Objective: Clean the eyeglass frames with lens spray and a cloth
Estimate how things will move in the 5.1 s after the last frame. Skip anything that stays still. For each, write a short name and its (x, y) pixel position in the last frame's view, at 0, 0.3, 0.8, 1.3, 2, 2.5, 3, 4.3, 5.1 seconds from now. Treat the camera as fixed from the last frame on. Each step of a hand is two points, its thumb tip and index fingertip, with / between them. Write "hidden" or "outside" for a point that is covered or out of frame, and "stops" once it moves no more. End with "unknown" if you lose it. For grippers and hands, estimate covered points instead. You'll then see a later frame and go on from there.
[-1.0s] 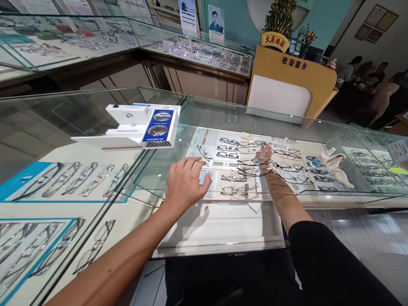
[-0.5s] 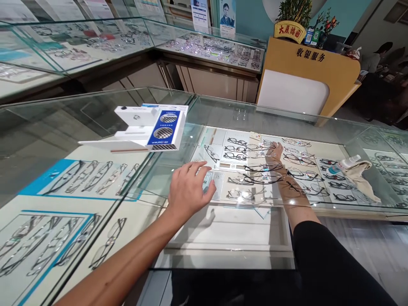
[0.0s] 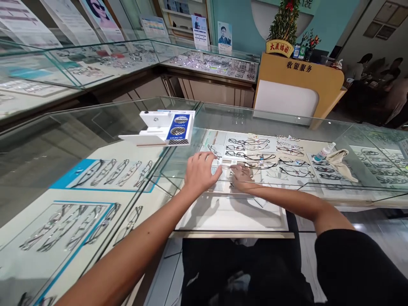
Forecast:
thin dark-framed eyeglasses: hidden (233, 201) (249, 134) (247, 139) (256, 145) stops
round thin-rimmed eyeglasses with tag: (294, 168) (294, 168) hidden hidden (289, 166) (288, 167) (271, 125) (257, 120) (263, 114)
white display case drawer: (232, 213) (232, 213) (232, 213) (236, 209) (239, 195) (235, 191) stops
left hand: (219, 165)/(217, 160) (217, 158)/(217, 159) (220, 221)/(213, 184) (217, 204)/(188, 182) (225, 182)/(204, 165) (225, 177)/(208, 162) (254, 133)/(253, 134) (241, 109)/(235, 114) (256, 130)/(253, 128)

